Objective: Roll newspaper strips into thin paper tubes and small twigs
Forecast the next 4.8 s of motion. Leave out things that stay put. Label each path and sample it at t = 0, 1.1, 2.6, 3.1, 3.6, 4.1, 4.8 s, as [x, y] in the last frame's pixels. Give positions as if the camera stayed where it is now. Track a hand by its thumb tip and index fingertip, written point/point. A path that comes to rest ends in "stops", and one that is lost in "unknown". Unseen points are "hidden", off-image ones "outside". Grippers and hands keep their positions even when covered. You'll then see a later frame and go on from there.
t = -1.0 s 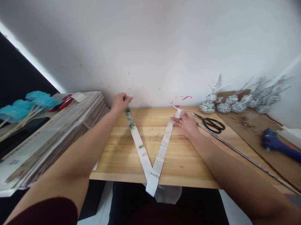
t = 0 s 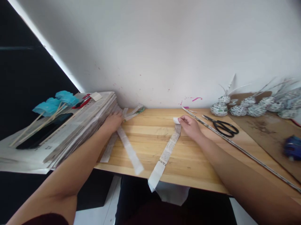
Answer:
newspaper strip with black text: [165, 157] [172, 156] [172, 156] [172, 155] [176, 155] [169, 150] [173, 154]
newspaper strip with green print: [125, 141] [115, 135] stops
left hand: [124, 122]/[124, 125] [179, 120]/[177, 124] [180, 122]/[177, 126] [181, 122]/[179, 126] [175, 115]/[176, 117] [170, 115]/[171, 115] [177, 120]/[177, 122]
right hand: [178, 119]/[179, 122] [179, 118]/[178, 121] [179, 119]/[179, 123] [179, 118]/[183, 123] [181, 117]/[174, 120] [171, 142]/[171, 148] [178, 120]/[174, 123]

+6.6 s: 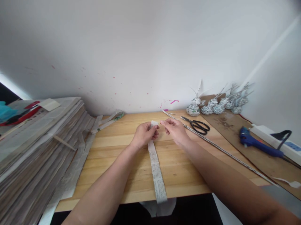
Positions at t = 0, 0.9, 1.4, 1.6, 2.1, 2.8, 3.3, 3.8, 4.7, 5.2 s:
left hand: [159, 126]/[158, 130] [155, 123]/[157, 126] [157, 123]/[159, 127] [159, 124]/[159, 130] [162, 127]/[161, 132] [161, 126]/[161, 130] [162, 127]/[162, 131] [164, 129]/[164, 132] [161, 125]/[162, 131] [160, 124]/[161, 130]

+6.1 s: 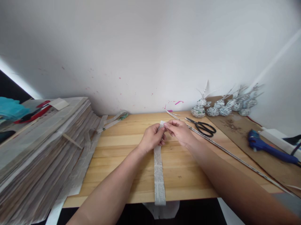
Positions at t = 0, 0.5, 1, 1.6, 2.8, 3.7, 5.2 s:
left hand: [166, 126]/[167, 131] [168, 129]/[167, 132] [164, 125]/[164, 127] [168, 129]/[166, 132] [164, 128]/[163, 134] [166, 128]/[164, 134] [160, 123]/[160, 125]
right hand: [164, 124]/[166, 128] [166, 121]/[170, 127] [170, 117]/[167, 121] [164, 124]/[161, 124] [163, 125]/[162, 128] [169, 120]/[166, 121] [154, 122]/[152, 128]

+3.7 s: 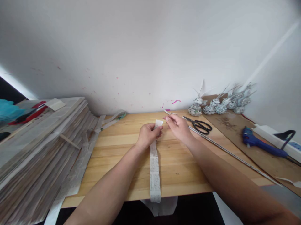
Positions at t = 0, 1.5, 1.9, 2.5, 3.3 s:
left hand: [163, 127]/[161, 133] [157, 122]/[158, 124] [160, 123]/[161, 126] [163, 126]/[162, 130] [163, 130]/[161, 132]
right hand: [166, 119]/[164, 120] [151, 121]/[150, 127] [158, 120]/[157, 125] [156, 123]/[158, 125] [198, 127]/[198, 136]

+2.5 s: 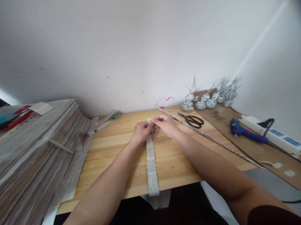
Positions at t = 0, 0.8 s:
right hand: [150, 120]/[153, 123] [189, 121]/[190, 129]

